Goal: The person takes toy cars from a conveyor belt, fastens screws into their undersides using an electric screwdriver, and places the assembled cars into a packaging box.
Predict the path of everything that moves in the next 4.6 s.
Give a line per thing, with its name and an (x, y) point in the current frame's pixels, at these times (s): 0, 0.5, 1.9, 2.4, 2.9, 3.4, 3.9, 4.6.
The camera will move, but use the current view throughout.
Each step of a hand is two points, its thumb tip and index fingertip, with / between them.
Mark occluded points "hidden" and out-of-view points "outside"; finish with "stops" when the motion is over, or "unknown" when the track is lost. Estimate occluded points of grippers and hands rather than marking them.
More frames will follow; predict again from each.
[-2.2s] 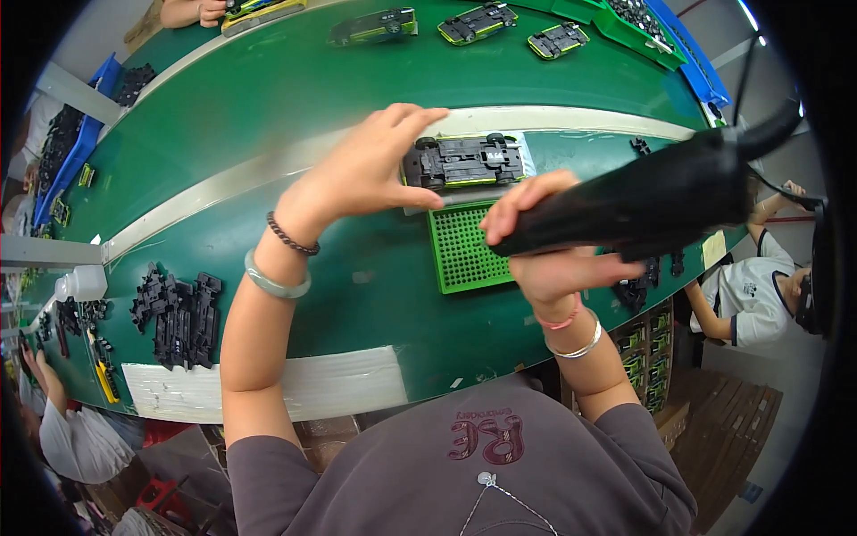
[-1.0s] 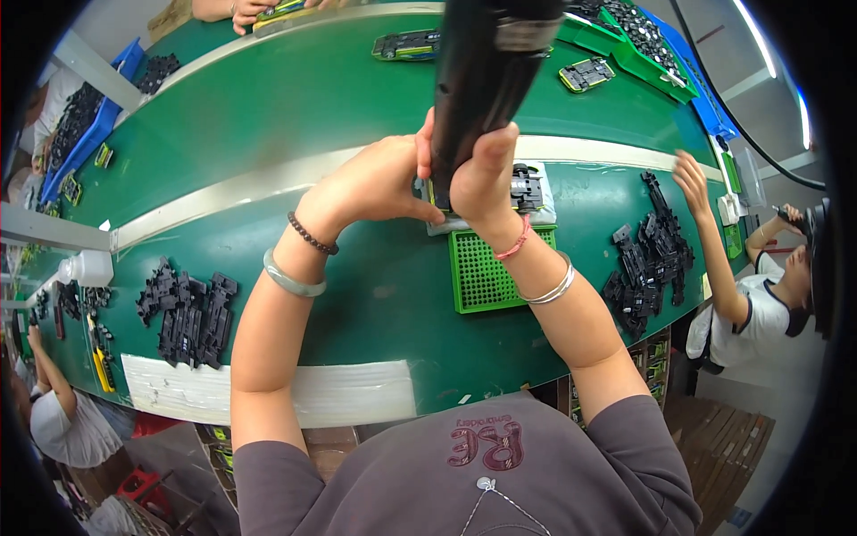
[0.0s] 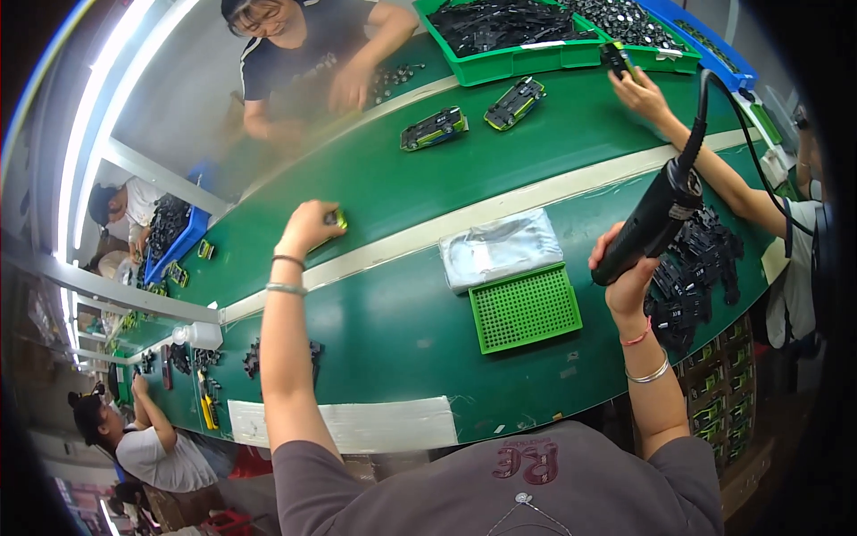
black electric screwdriver: (649, 224) (653, 234) (662, 198) (649, 236) (649, 236) (651, 234) (668, 277) (550, 226)
lime green toy car: (332, 222) (480, 157) hidden hidden hidden hidden hidden hidden
lime green toy car: (434, 129) (434, 129) (434, 129) (434, 129) (461, 120) (494, 240) (498, 244) (488, 237)
left hand: (338, 228)/(331, 208) (471, 178)/(466, 150) (292, 425)/(293, 429) (357, 201)/(343, 182) (455, 138)/(451, 115) (478, 268)/(488, 234) (490, 271)/(500, 241) (484, 271)/(490, 248)
right hand: (656, 265)/(605, 236) (662, 279)/(612, 242) (685, 210)/(636, 200) (665, 278)/(614, 245) (657, 277)/(608, 250) (654, 283)/(605, 247) (691, 355)/(588, 264) (567, 290)/(493, 247)

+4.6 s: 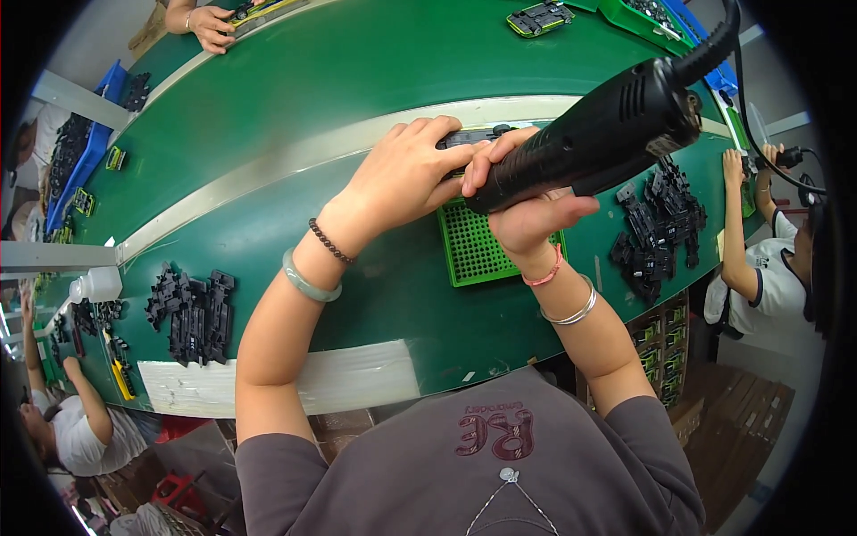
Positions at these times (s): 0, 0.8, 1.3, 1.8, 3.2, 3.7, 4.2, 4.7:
black electric screwdriver: (587, 139) (658, 139) (659, 94) (619, 70) (583, 143) (644, 95) (516, 36) (436, 33)
lime green toy car: (469, 142) (481, 146) (484, 151) (487, 151) (478, 141) (452, 155) (443, 165) (504, 150)
left hand: (455, 182)/(467, 156) (464, 180)/(498, 147) (462, 179)/(498, 151) (459, 178)/(500, 150) (466, 181)/(496, 151) (422, 191)/(425, 119) (425, 195)/(430, 133) (425, 196)/(427, 134)
right hand: (606, 219)/(491, 151) (684, 234)/(558, 127) (682, 159)/(575, 89) (638, 103)/(544, 93) (602, 227)/(483, 166) (698, 196)/(526, 83) (544, 110)/(423, 86) (455, 70)/(400, 107)

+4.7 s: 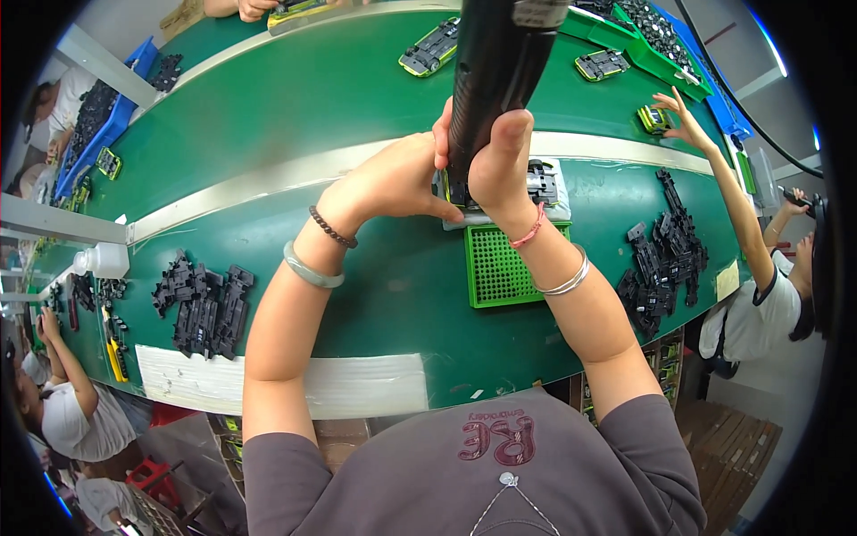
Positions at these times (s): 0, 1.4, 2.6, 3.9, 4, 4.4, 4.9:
black electric screwdriver: (498, 74) (664, 228) (626, 203) (660, 228) (661, 233) (665, 230) (670, 240)
lime green toy car: (533, 185) (474, 105) (284, 529) hidden hidden hidden hidden
left hand: (454, 220)/(463, 162) (484, 100)/(484, 80) (305, 532)/outside outside outside outside unknown
right hand: (517, 114)/(450, 135) (674, 273)/(617, 221) (676, 210)/(629, 182) (669, 270)/(619, 212) (668, 273)/(618, 215) (675, 276)/(620, 219) (675, 287)/(621, 227)

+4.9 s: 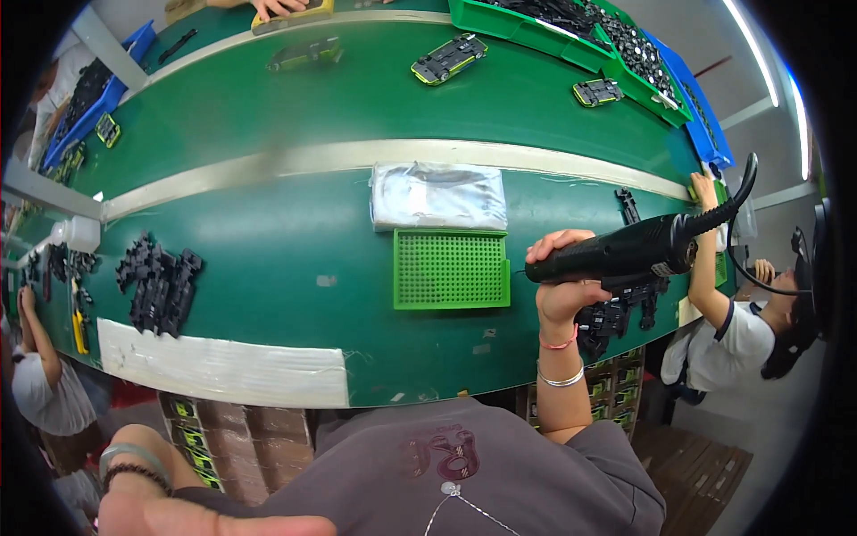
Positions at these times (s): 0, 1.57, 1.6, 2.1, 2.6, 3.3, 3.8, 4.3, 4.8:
lime green toy car: (305, 54) (455, 188) (453, 192) (446, 187) stops
right hand: (614, 305)/(561, 240) (565, 287)/(551, 248) (566, 285)/(552, 246) (596, 307)/(546, 242) (601, 301)/(552, 244) (597, 304)/(542, 247) stops

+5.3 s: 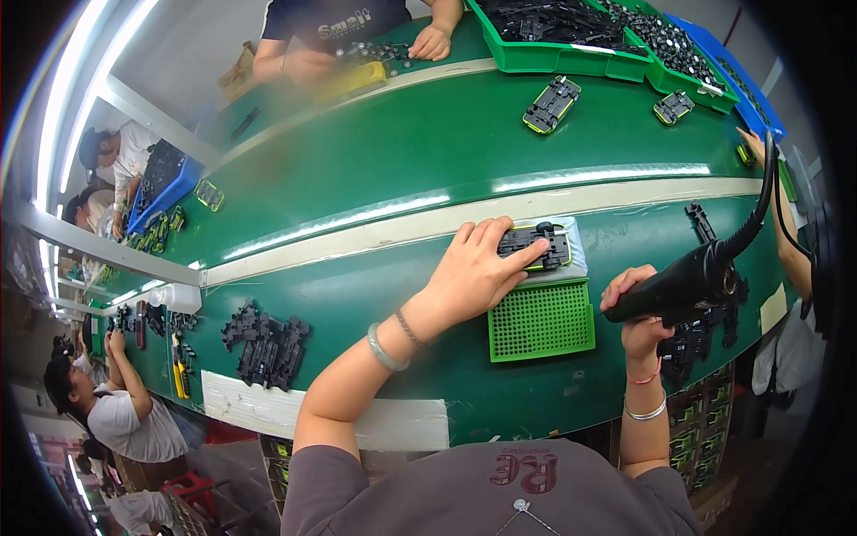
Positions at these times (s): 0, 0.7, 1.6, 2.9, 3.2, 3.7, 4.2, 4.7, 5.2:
black electric screwdriver: (669, 285) (674, 283) (670, 308) (619, 326) (611, 305) (699, 206) (696, 230) (698, 258) (705, 267)
left hand: (516, 275)/(545, 244) (516, 274)/(546, 244) (517, 273)/(544, 245) (517, 270)/(545, 244) (520, 269)/(545, 243) (515, 271)/(547, 245) (528, 275)/(539, 232) (533, 282)/(528, 274) (532, 278)/(529, 270)
right hand: (672, 341)/(624, 283) (674, 340)/(625, 284) (694, 387)/(602, 297) (605, 395)/(531, 302) (593, 380)/(521, 297) (730, 284)/(633, 193) (718, 316)/(626, 209) (711, 350)/(610, 234) (713, 357)/(617, 241)

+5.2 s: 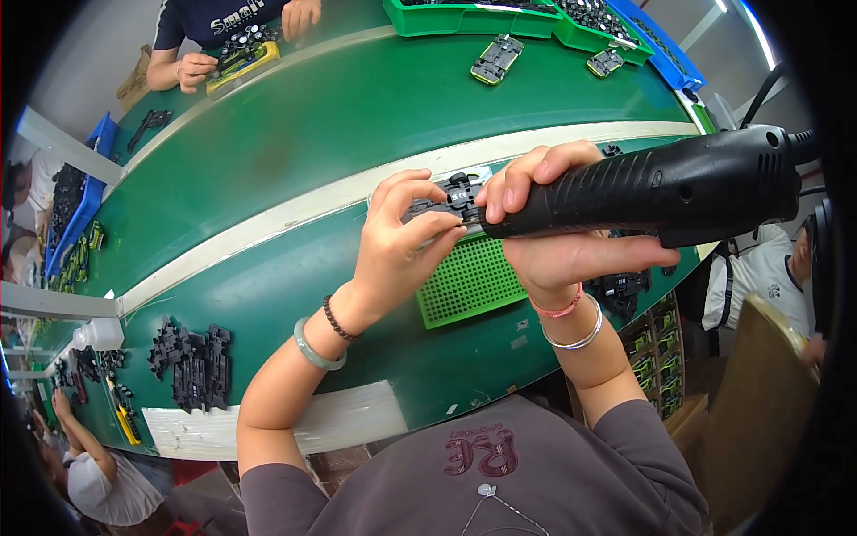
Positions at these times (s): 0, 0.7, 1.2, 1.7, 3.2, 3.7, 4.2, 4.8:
black electric screwdriver: (649, 190) (590, 116) (559, 102) (616, 158) (529, 121) (484, 109) (546, 112) (462, 95)
lime green toy car: (449, 200) (444, 204) (444, 205) (446, 202) (419, 213) (407, 213) (417, 216) (414, 217)
left hand: (455, 233)/(450, 225) (428, 239)/(442, 197) (421, 235)/(443, 200) (424, 232)/(445, 198) (392, 244)/(381, 191) (398, 233)/(383, 188) (399, 213)/(395, 202) (389, 248)/(390, 190)
right hand: (672, 281)/(550, 172) (620, 172)/(517, 134) (578, 155)/(493, 140) (655, 241)/(537, 148) (589, 226)/(415, 153) (539, 185)/(397, 143) (601, 202)/(426, 134) (506, 167)/(388, 147)

